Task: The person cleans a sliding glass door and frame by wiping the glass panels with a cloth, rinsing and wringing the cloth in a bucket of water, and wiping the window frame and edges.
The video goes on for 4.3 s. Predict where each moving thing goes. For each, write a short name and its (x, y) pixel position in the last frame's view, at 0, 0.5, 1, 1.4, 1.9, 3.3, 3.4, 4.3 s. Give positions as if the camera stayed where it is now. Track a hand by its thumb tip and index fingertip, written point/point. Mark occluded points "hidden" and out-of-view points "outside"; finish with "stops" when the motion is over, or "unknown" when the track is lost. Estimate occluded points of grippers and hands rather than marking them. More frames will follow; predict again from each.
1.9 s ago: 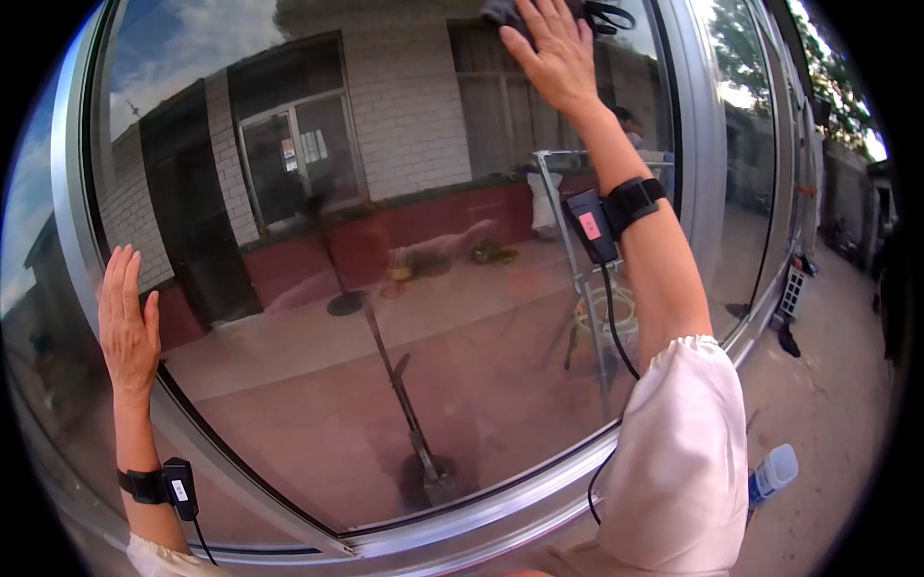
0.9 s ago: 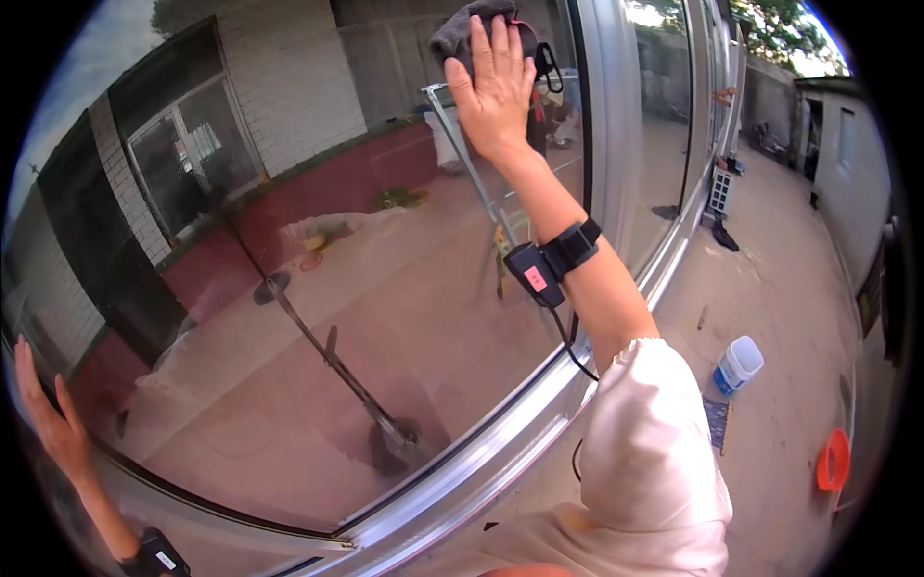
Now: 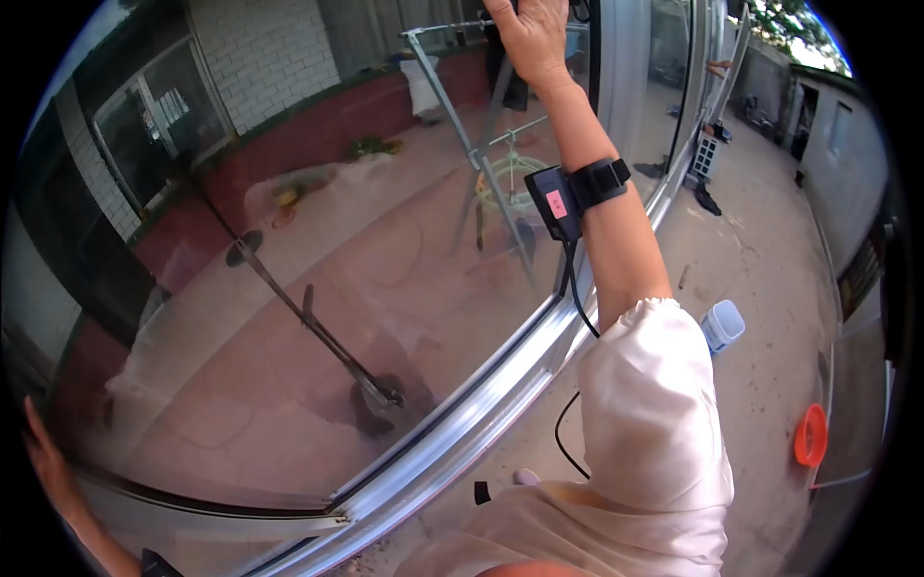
dark gray cleaning cloth with pink trim: (537, 6) (511, 139) (166, 370) (485, 30) (524, 75) (561, 116) (489, 160) (175, 309)
right hand: outside (465, 169)/(508, 121) (202, 427)/(144, 410) (453, 74)/(483, 11) (485, 98)/(527, 57) (530, 127)/(561, 96) (448, 195)/(487, 141) (201, 373)/(141, 341)

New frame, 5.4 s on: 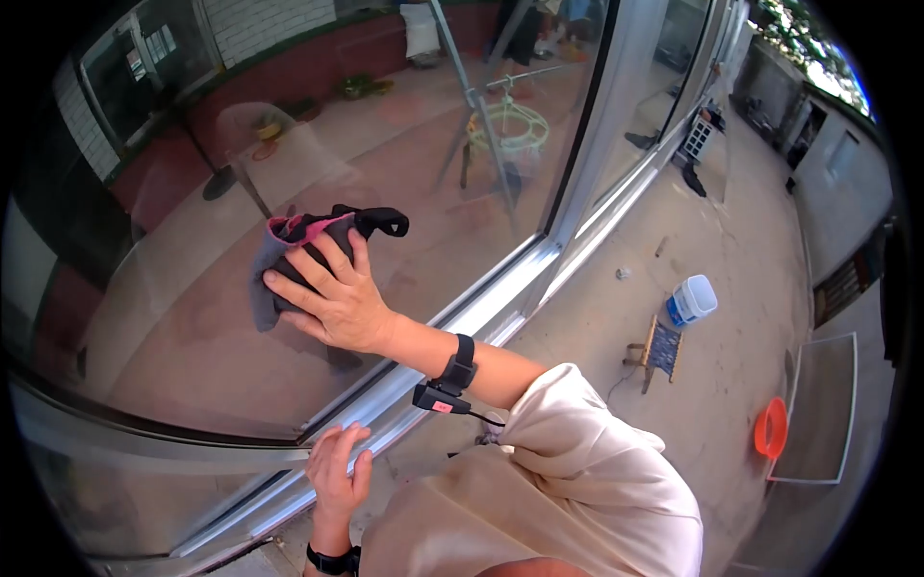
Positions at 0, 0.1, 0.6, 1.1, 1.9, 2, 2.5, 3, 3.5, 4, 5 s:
dark gray cleaning cloth with pink trim: (310, 260) (312, 261) (553, 77) (547, 76) (222, 260) (314, 160) (573, 61) (585, 93) (287, 280) (501, 58) (178, 405)
left hand: (364, 449)/(346, 423) (392, 453)/(383, 412) (600, 370)/(616, 281) (439, 407)/(420, 351) (393, 456)/(368, 406) (405, 442)/(381, 391) (629, 285)/(641, 212) (727, 234)/(699, 191) (626, 373)/(599, 250) (283, 460)/(238, 401) (211, 496)/(170, 483)
right hand: (290, 319)/(268, 279) (308, 313)/(280, 281) (514, 104)/(545, 62) (506, 96)/(548, 64) (262, 312)/(202, 305) (317, 232)/(273, 190) (537, 84)/(568, 50) (554, 94)/(585, 81) (277, 331)/(248, 297) (459, 98)/(500, 41) (213, 430)/(178, 428)

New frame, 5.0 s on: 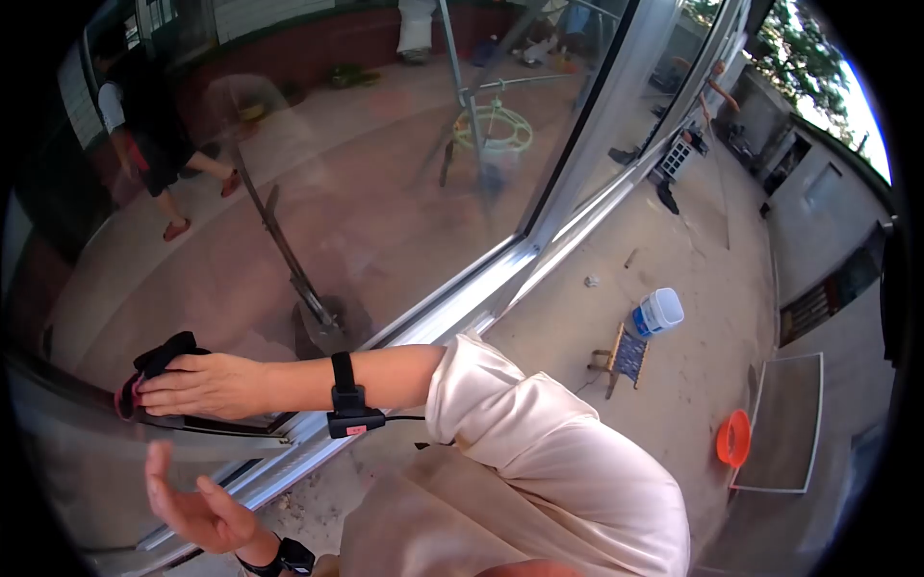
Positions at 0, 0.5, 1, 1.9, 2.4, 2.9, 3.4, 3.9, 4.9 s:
dark gray cleaning cloth with pink trim: (156, 378) (357, 288) (519, 182) (464, 328) (555, 256) (558, 153) (512, 220) (528, 148) (465, 155)
left hand: (196, 479)/(153, 463) (386, 378)/(389, 338) (401, 363)/(404, 324) (463, 331)/(464, 339) (492, 338)/(495, 317) (394, 422)/(388, 408) (385, 426)/(378, 409) (377, 432)/(372, 418) (370, 436)/(362, 419)
right hand: (192, 408)/(155, 404) (384, 305)/(347, 311) (493, 201)/(510, 172) (507, 305)/(504, 303) (580, 251)/(555, 244) (557, 149)/(570, 143) (527, 204)/(516, 204) (518, 143)/(551, 132) (430, 178)/(461, 131)

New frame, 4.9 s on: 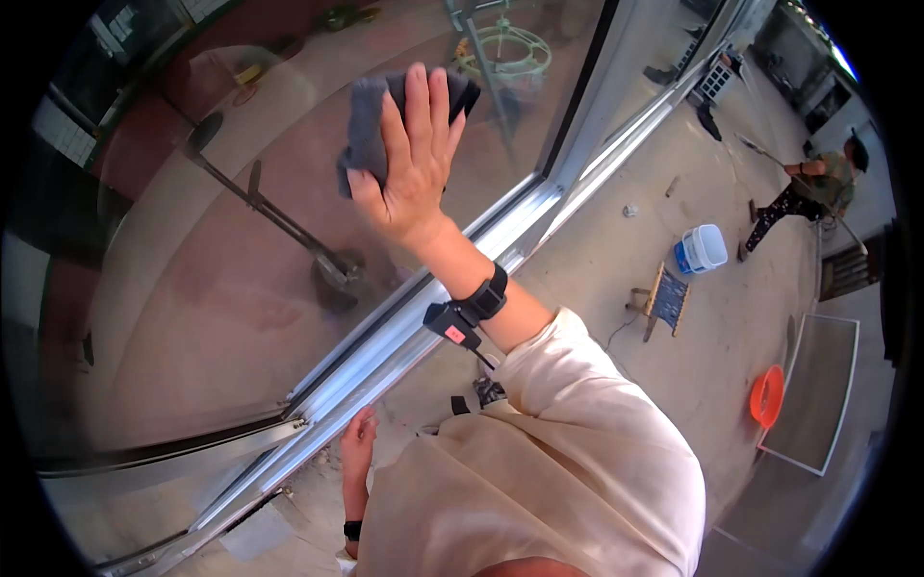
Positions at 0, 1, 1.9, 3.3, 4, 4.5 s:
dark gray cleaning cloth with pink trim: (397, 127) hidden hidden (322, 349) hidden (204, 422)
left hand: (374, 424)/(365, 406) (354, 437)/(346, 420) (362, 427)/(354, 411) (345, 457)/(333, 443) (199, 510)/(174, 512) (213, 532)/(187, 537)
right hand: (352, 173)/(381, 93) (447, 18)/outside (140, 94)/(108, 29) (338, 353)/(307, 373) unknown

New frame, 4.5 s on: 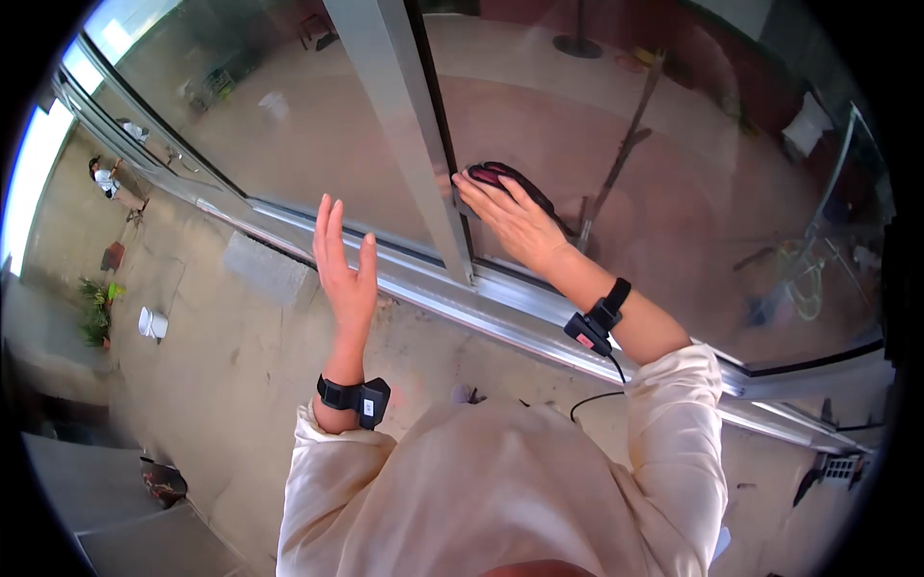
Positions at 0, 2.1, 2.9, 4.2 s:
dark gray cleaning cloth with pink trim: (502, 190) (566, 197) (582, 308) (742, 369)
left hand: (369, 237)/(340, 204) (443, 76)/(446, 43) (453, 71)/(444, 26) (470, 83)/(462, 31)
right hand: (500, 215)/(467, 187) (536, 134)/(516, 94) (573, 324)/(561, 297) (755, 369)/(754, 362)

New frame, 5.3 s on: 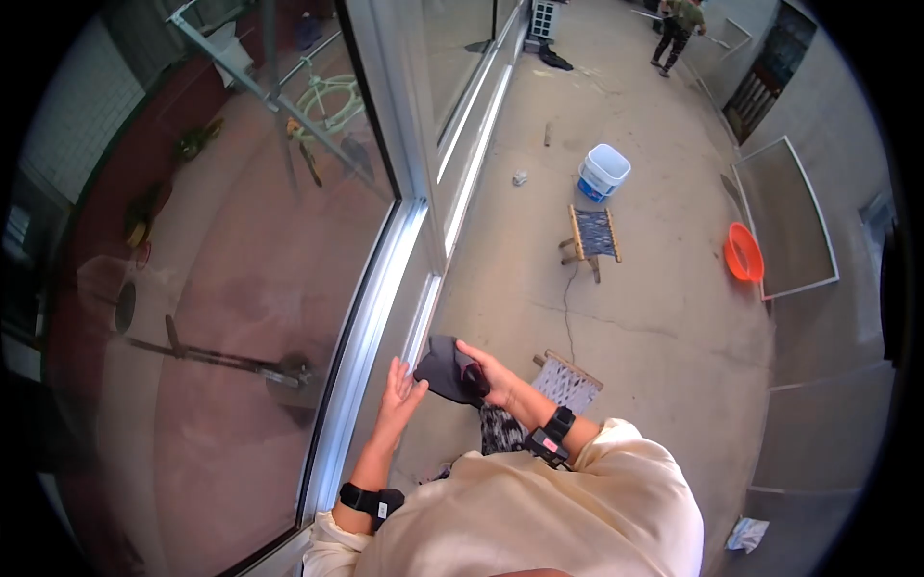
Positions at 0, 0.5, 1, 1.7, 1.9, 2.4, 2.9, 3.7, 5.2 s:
dark gray cleaning cloth with pink trim: (450, 369) (515, 221) (540, 120) (577, 72) (585, 61) (591, 36) (582, 0) (557, 0) hidden
left hand: (423, 384)/(397, 358) (513, 213)/(503, 215) (540, 112)/(532, 113) (556, 47)/(554, 51) (555, 41)/(552, 46) (550, 11)/(549, 13) outside outside/(557, 3) (625, 61)/(629, 60)
right hand: (459, 341)/(441, 355) (542, 206)/(531, 212) (549, 127)/(552, 134) (587, 72)/(576, 69) (596, 62)/(585, 59) (598, 34)/(592, 36) outside/(582, 1) (563, 6)/(562, 11) (536, 152)/(538, 155)

